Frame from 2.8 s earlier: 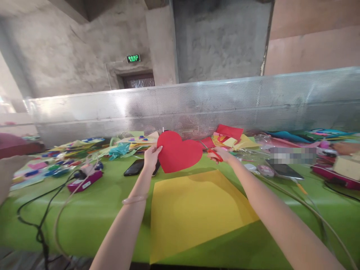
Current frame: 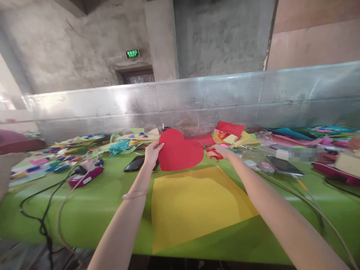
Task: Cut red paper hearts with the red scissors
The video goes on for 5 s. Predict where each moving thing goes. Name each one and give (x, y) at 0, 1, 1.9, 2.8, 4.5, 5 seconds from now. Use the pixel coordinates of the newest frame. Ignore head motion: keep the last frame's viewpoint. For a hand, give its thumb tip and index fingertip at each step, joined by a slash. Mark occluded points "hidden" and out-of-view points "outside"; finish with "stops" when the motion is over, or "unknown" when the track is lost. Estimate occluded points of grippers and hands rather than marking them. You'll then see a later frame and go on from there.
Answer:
red paper heart: (178, 152) (178, 151) (180, 147) (182, 183) hidden (150, 169)
red-handled scissors: (211, 151) (212, 150) (214, 141) (218, 140) (231, 140) (233, 138)
large yellow paper sheet: (196, 202) (196, 202) (196, 202) (196, 202) hidden (170, 157)
left hand: (165, 143)/(164, 142) (164, 142)/(163, 142) (166, 144)/(165, 144) (170, 165)/(169, 166) unknown
right hand: (208, 156)/(212, 159) (206, 154)/(212, 155) (207, 138)/(208, 145) (210, 139)/(215, 144) (227, 135)/(227, 140) (229, 133)/(229, 138)

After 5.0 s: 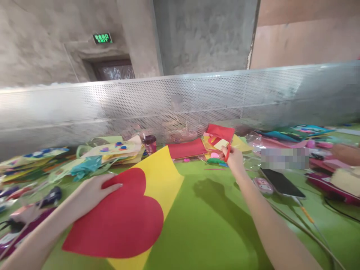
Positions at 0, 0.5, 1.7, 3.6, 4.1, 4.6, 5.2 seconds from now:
red paper heart: (120, 218) (127, 205) (156, 226) (175, 179) (138, 206) (176, 180) (170, 169)
red-handled scissors: (227, 151) (225, 154) (226, 156) (201, 165) (186, 173) (205, 160) (203, 160)
large yellow paper sheet: (147, 202) (150, 196) (185, 215) (179, 214) stops
left hand: (125, 184)/(118, 180) (130, 180)/(126, 184) (163, 192)/(164, 192) (159, 174)/(160, 175) unknown
right hand: (222, 146)/(222, 151) (219, 150)/(221, 154) (221, 152)/(222, 157) (194, 164)/(195, 168) (177, 180)/(180, 180) (196, 161)/(198, 162) (197, 163)/(201, 164)

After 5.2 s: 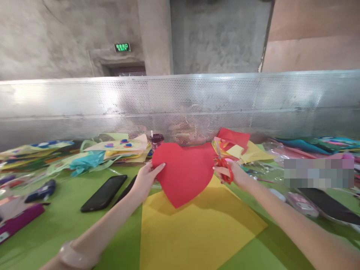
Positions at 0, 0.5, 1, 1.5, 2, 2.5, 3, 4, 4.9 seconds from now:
red paper heart: (182, 173) (175, 190) (175, 187) (174, 186) (175, 185) (174, 186) (174, 186) (173, 188) (171, 190)
red-handled scissors: (222, 165) (228, 178) (226, 180) (224, 180) (224, 180) (224, 181) (224, 181) (223, 182) (222, 185)
right hand: (214, 168)/(218, 169) (219, 183)/(232, 187) (217, 185)/(229, 188) (215, 185)/(226, 190) (215, 185)/(226, 190) (215, 187)/(226, 191) (217, 188)/(226, 190) (216, 189)/(228, 191) (215, 192)/(228, 192)

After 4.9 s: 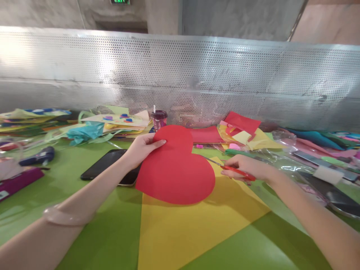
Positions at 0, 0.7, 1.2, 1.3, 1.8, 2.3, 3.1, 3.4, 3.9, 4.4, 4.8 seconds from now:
red paper heart: (174, 168) (176, 172) (177, 172) (177, 172) (177, 173) (177, 174) (177, 175) stops

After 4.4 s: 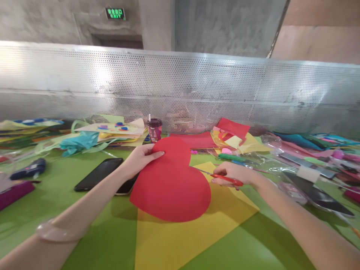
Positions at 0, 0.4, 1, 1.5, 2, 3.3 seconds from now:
red paper heart: (170, 182) (170, 183) (170, 184) (176, 162) stops
red-handled scissors: (220, 177) (220, 177) (220, 178) (224, 156) (222, 158) (220, 164)
left hand: (164, 152)/(166, 151) (165, 152)/(166, 152) (165, 154)/(167, 152) (160, 148)/(161, 144) (157, 155)/(157, 151) (158, 157)/(157, 152)
right hand: (213, 181)/(225, 182) (213, 181)/(225, 182) (212, 183)/(223, 183) (216, 149)/(216, 159) (211, 154)/(213, 159) (210, 160)/(218, 167)

